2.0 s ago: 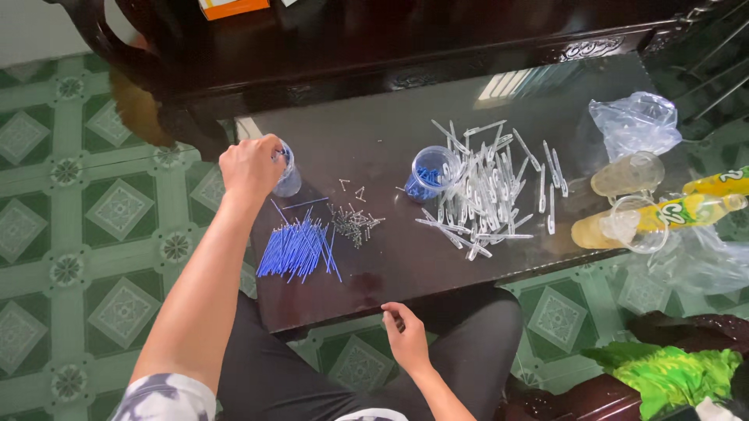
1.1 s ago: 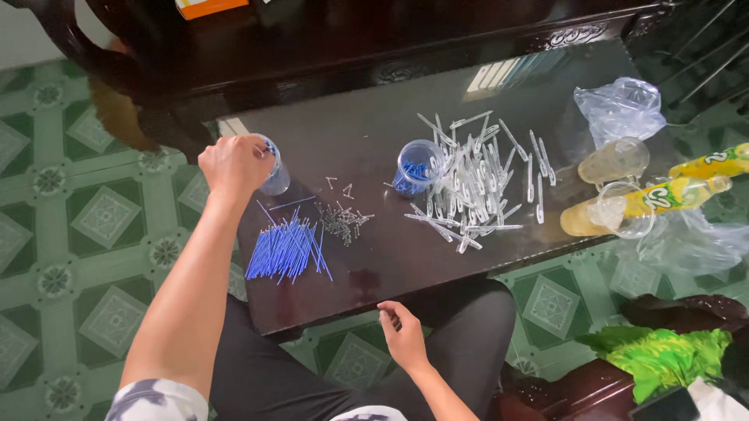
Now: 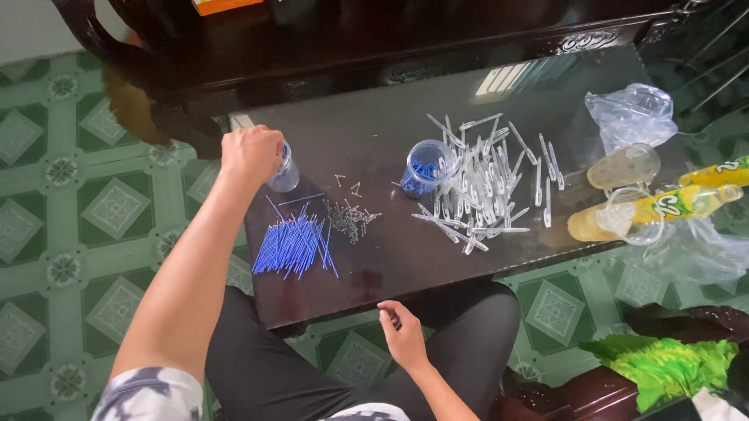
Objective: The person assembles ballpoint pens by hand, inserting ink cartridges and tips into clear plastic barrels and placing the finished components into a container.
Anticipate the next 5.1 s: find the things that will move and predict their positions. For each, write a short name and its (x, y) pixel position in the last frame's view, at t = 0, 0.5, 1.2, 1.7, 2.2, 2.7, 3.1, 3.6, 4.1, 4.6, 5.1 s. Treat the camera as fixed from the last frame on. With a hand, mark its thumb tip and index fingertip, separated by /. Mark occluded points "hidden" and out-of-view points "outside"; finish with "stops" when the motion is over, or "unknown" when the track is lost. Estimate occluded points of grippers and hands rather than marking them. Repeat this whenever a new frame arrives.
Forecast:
clear plastic cup of pens: (284, 170) (276, 162) (256, 179) (265, 156) stops
clear pen barrel: hidden hidden hidden hidden (244, 148) (349, 274) (385, 258) (385, 264) (412, 237) (403, 300) (393, 307)
blue ink refill: hidden hidden hidden hidden hidden hidden hidden (366, 301) (350, 279) (324, 228) (280, 254)
left hand: (277, 159)/(276, 155) (293, 183)/(265, 124) (269, 188)/(211, 156) (285, 171)/(258, 133) (241, 143)/(239, 146) (321, 277)/(327, 279) (357, 278)/(359, 303) (365, 312)/(371, 290) (344, 297)/(355, 303) (307, 228)/(308, 237) (293, 253)/(282, 260)
right hand: (383, 312)/(376, 310) (386, 316)/(380, 314) (356, 300)/(351, 298) (381, 320)/(376, 316) (382, 310)/(376, 307) (379, 269)/(365, 257) (395, 236)/(389, 259) (395, 233)/(389, 257) (428, 207)/(416, 229) (415, 271)/(405, 296) (398, 282)/(397, 304)

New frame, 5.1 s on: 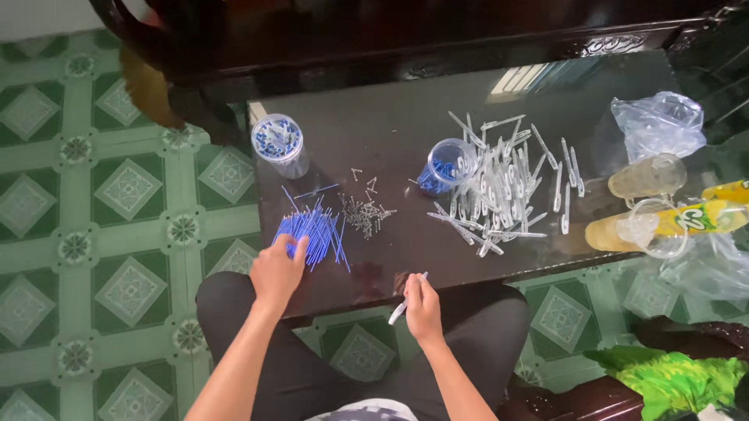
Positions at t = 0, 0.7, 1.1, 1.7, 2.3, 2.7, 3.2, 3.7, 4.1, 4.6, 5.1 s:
clear pen barrel: (406, 302) (430, 242) (533, 190) hidden hidden hidden hidden hidden hidden hidden hidden
clear pen barrel: hidden hidden hidden (267, 143) (263, 116) (353, 267) (419, 244) (401, 242) (444, 222) (440, 258) (426, 262)
blue ink refill: hidden hidden hidden hidden hidden hidden (382, 261) (362, 265) (341, 244) (343, 218) (339, 219)
left hand: (308, 242)/(296, 248) (356, 248)/(361, 237) (451, 171)/(465, 136) (274, 148)/(273, 145) (205, 107)/(221, 124) (324, 283)/(331, 295) (338, 285)/(342, 303) (351, 267)/(358, 270) (322, 258)/(326, 261) (328, 228)/(323, 229) (324, 224)/(319, 227)
right hand: (412, 277)/(409, 299) (432, 245)/(427, 241) (535, 199)/(536, 187) (481, 215)/(492, 204) (369, 295)/(362, 292) (360, 254)/(349, 264) (444, 225)/(426, 236) (416, 219)/(402, 236) (469, 204)/(449, 215) (457, 243)/(440, 255) (441, 250)/(425, 259)

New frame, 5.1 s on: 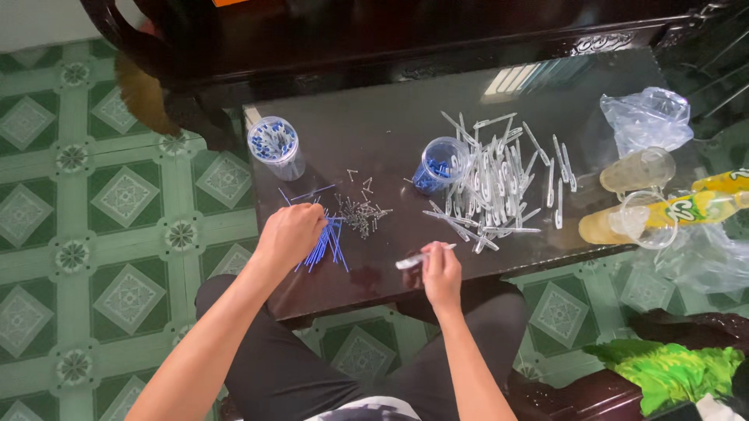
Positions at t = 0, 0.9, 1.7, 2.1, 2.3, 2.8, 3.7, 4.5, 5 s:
clear pen barrel: (421, 257) (374, 237) (394, 249) (403, 255) (425, 283) (504, 218) hidden hidden hidden
clear pen barrel: hidden hidden hidden hidden hidden hidden (253, 130) (390, 258) (395, 262)
blue ink refill: (335, 218) (331, 218) (297, 257) (296, 252) hidden hidden hidden hidden hidden
left hand: (320, 223)/(315, 226) (313, 228)/(313, 225) (295, 267)/(296, 268) (304, 262)/(302, 261) (340, 232)/(339, 231) (412, 169)/(412, 147) (253, 120)/(260, 132) (368, 280)/(361, 295) (375, 293)/(390, 289)
right hand: (436, 245)/(421, 255) (378, 243)/(368, 233) (358, 214)/(369, 202) (406, 257)/(395, 258) (434, 264)/(431, 256) (494, 221)/(511, 205) (383, 304)/(376, 302) (402, 235)/(392, 256) (402, 240)/(395, 255)

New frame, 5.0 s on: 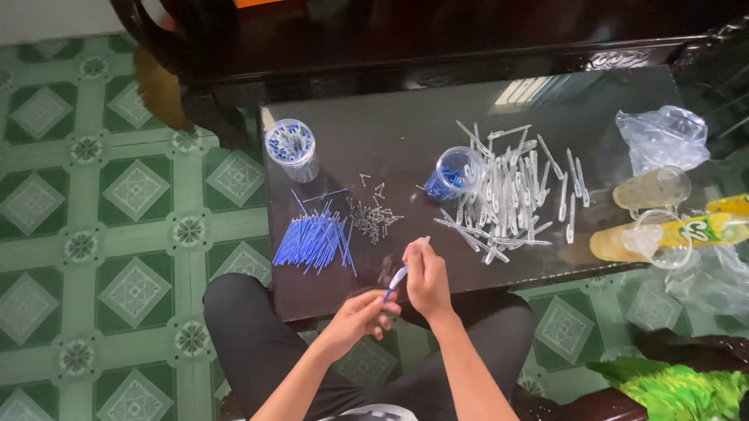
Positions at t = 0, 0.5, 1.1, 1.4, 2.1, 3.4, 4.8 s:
clear pen barrel: (405, 269) (419, 255) (438, 238) (428, 264) (534, 191) hidden hidden
blue ink refill: (387, 295) (394, 281) (373, 260) (363, 231) (299, 249) hidden hidden
left hand: (383, 299)/(398, 297) (384, 290)/(394, 287) (353, 276)/(357, 269) (350, 234)/(346, 237) (301, 264)/(303, 245) (486, 186)/(477, 166) (319, 250)/(325, 246)
right hand: (414, 247)/(406, 263) (430, 229)/(423, 250) (462, 219)/(445, 232) (440, 263)/(427, 264) (543, 206)/(533, 192) (416, 306)/(413, 303) (399, 273)/(382, 259)

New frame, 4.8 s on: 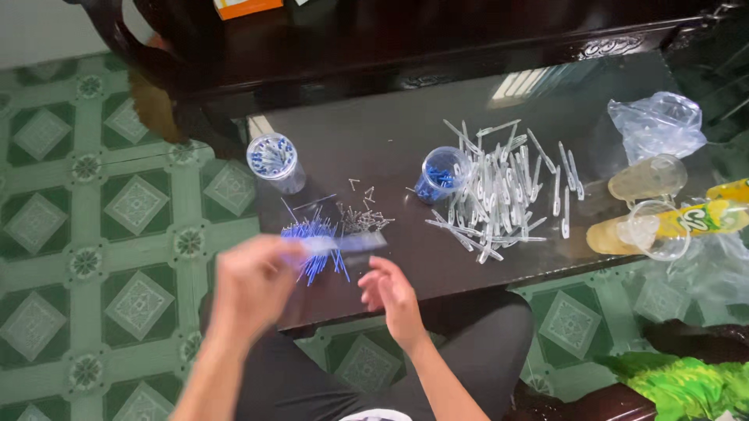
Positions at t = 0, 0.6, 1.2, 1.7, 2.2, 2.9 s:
clear pen barrel: (336, 244) (391, 282) (411, 271) (443, 281) (426, 303) (391, 315)
blue ink refill: hidden hidden (382, 297) (353, 242) (338, 223) (288, 258)
left hand: (297, 258)/(303, 254) (361, 300)/(364, 318) (370, 304)/(383, 314) (339, 241)/(340, 248) (326, 228)/(323, 229) (290, 259)/(291, 252)
right hand: (382, 276)/(368, 263) (408, 264)/(393, 279) (429, 252)/(414, 264) (464, 266)/(445, 277) (440, 279)/(426, 294) (392, 290)/(385, 310)

